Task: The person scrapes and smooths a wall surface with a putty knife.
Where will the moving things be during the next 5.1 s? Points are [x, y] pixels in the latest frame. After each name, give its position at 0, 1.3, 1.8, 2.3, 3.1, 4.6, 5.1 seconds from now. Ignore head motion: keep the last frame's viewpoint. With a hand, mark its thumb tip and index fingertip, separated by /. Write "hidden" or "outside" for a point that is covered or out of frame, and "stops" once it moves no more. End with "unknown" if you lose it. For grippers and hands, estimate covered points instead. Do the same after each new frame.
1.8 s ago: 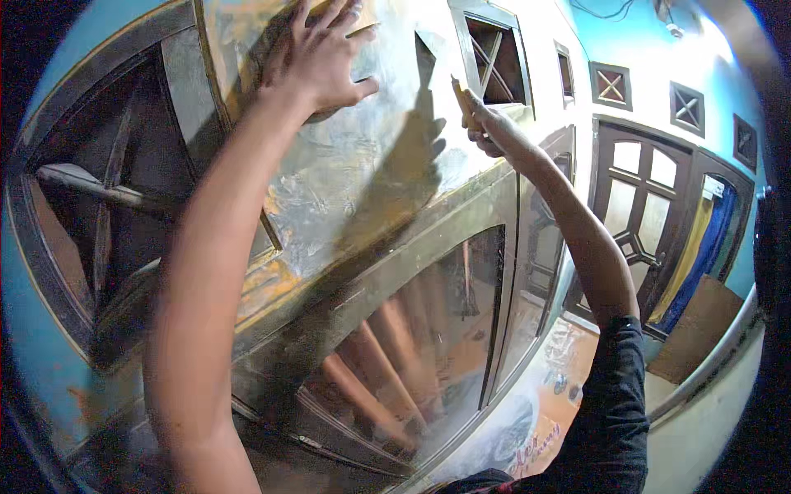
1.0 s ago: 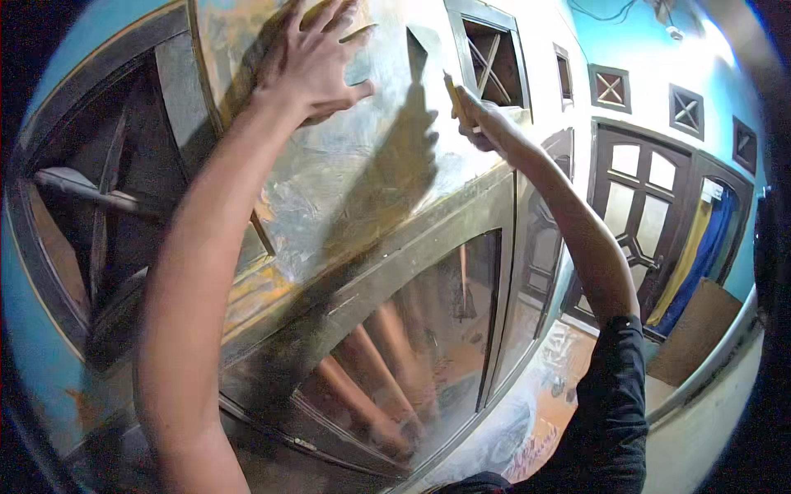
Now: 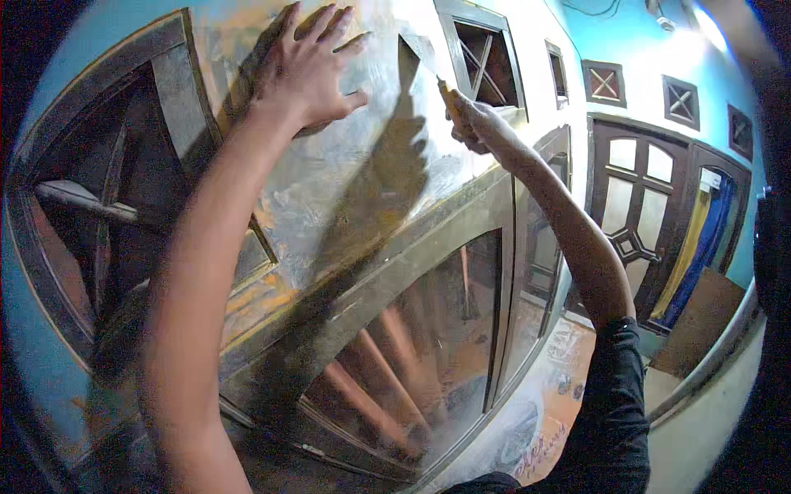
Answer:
putty knife with yellow handle: [436, 75] [426, 74] [432, 66] [438, 57] [446, 63] [414, 36] [454, 187]
left hand: [377, 87]/[390, 21] [355, 103]/[360, 48] [361, 105]/[364, 49] [357, 95]/[360, 39] [358, 99]/[361, 43] [347, 111]/[344, 55] [316, 83]/[319, 30]
right hand: [452, 90]/[446, 119] [441, 86]/[436, 122] [442, 78]/[441, 112] [451, 67]/[444, 98] [461, 73]/[456, 103] [423, 44]/[421, 72] [469, 203]/[458, 212]

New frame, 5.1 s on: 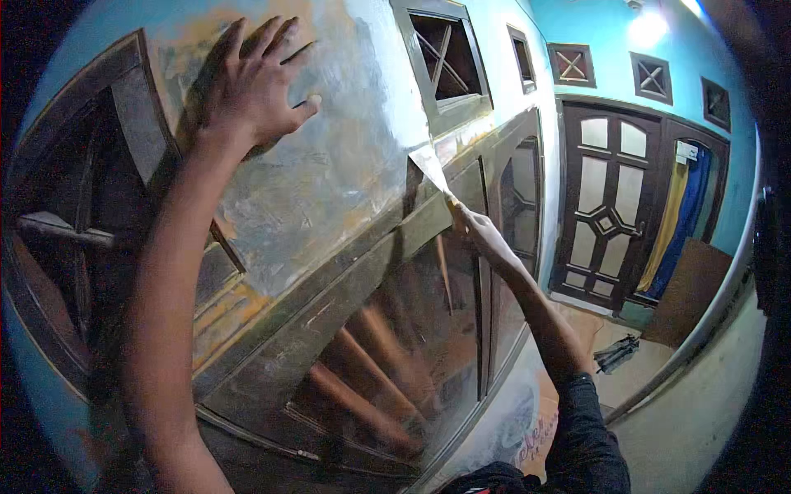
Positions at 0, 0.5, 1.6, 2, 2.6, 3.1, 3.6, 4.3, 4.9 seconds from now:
putty knife with yellow handle: [445, 190] [398, 120] [421, 157] [385, 43] [433, 190] [422, 143] [374, 25] [435, 179] [421, 156]
left hand: [308, 91]/[311, 40] [276, 98]/[278, 47] [284, 100]/[287, 48] unknown
right hand: [460, 206]/[450, 214] [415, 133]/[407, 159] [433, 173]/[425, 190] [399, 53]/[402, 81] [442, 201]/[434, 208] [437, 152]/[430, 177] [390, 28]/[396, 61] [445, 197]/[436, 203] [436, 166]/[429, 189]

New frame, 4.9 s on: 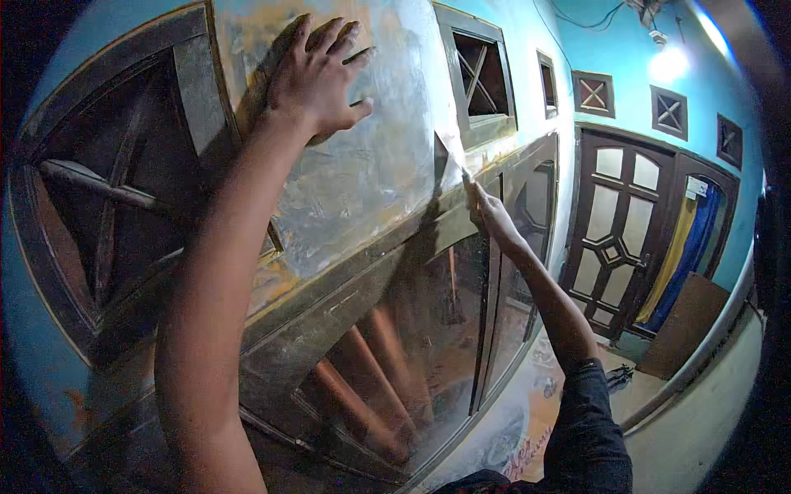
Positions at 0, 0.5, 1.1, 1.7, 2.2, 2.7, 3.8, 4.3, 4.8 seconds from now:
putty knife with yellow handle: [463, 170] [436, 127] [437, 85] [436, 188] [333, 312] [321, 337] [301, 343] [313, 318] [310, 319]
left hand: [366, 96]/[369, 46] [368, 112]/[383, 37] [370, 109]/[380, 41] [352, 104]/[348, 51] [231, 250]/[244, 191] [227, 309]/[219, 247] [228, 335]/[204, 261] stops
right hand: [477, 182]/[466, 203] [451, 144]/[446, 177] [454, 95]/[445, 128] [449, 212]/[438, 230] [350, 336]/[353, 349] [322, 348]/[325, 357] [308, 367]/[310, 361] [321, 346]/[321, 356] [319, 352]/[320, 359]

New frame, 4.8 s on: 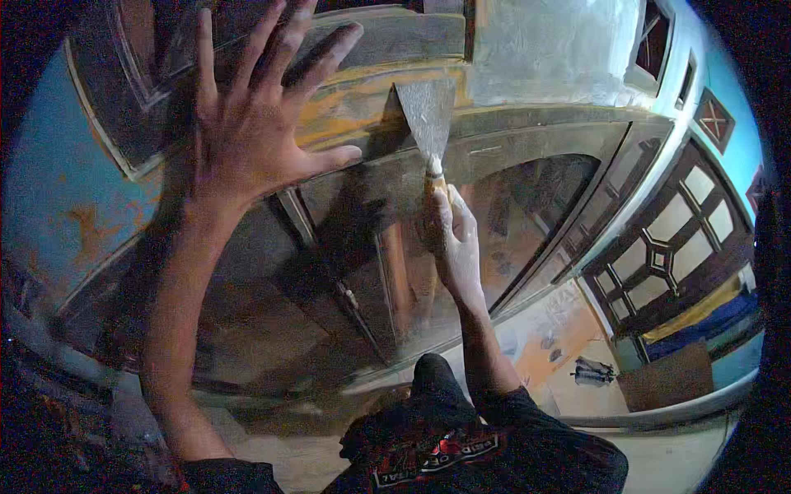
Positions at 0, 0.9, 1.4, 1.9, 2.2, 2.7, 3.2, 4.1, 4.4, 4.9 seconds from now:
putty knife with yellow handle: [433, 158] [420, 175] [423, 144] [413, 181] [414, 182] [429, 157] [448, 159] [479, 155] [487, 145] [530, 131]
right hand: [431, 197]/[422, 207] [422, 207]/[411, 202] [425, 185]/[414, 189] [420, 211]/[414, 207] [417, 210]/[414, 218] [433, 195]/[425, 209] [451, 188]/[443, 205] [456, 191]/[433, 195] [468, 173]/[442, 179] [518, 149]/[487, 156]

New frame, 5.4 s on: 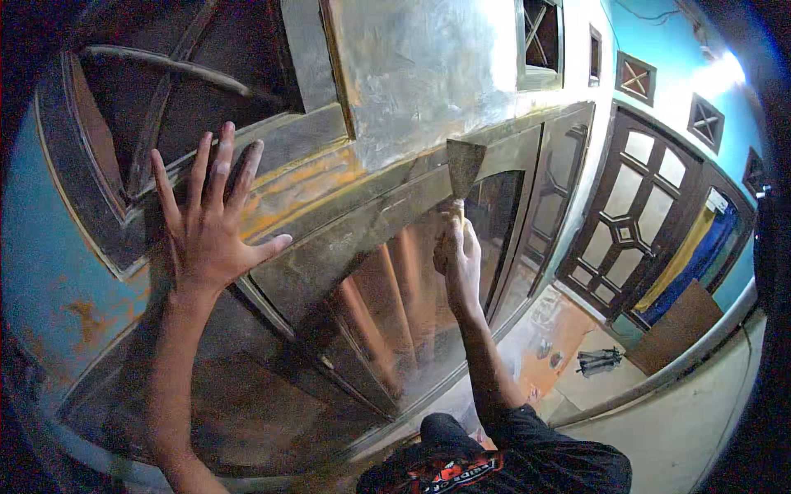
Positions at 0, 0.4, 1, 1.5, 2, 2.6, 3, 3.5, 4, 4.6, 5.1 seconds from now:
putty knife with yellow handle: [460, 195] [433, 218] [374, 197] [388, 204] [424, 198] [352, 240] [447, 173] [409, 164] [415, 147] [419, 206] [456, 155]
right hand: [458, 216]/[443, 224] [410, 251]/[419, 237] [348, 233]/[336, 228] [371, 234]/[354, 229] [405, 220]/[392, 220] [344, 279]/[342, 255] [434, 198]/[416, 194] [414, 195]/[398, 204] [423, 177]/[411, 189] [426, 219]/[415, 228] [466, 178]/[448, 187]

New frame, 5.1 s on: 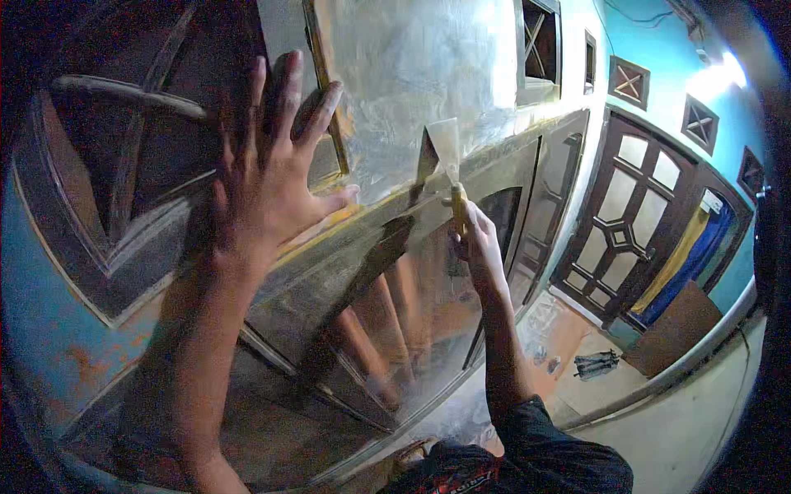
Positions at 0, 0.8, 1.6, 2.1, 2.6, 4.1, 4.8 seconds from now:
putty knife with yellow handle: [454, 179] [440, 190] [401, 225] [400, 250] [399, 227] [398, 223] [396, 221]
left hand: [344, 186]/[344, 80] [343, 186]/[342, 90] [337, 175]/[339, 91] [329, 169]/[340, 90] [328, 168]/[338, 90] [335, 166]/[352, 85] [337, 164]/[350, 86]
right hand: [464, 204]/[445, 212] [452, 213]/[429, 215] [418, 258]/[404, 262] [410, 279]/[402, 277] [409, 266]/[401, 277] [407, 264]/[400, 274] [408, 257]/[396, 271]

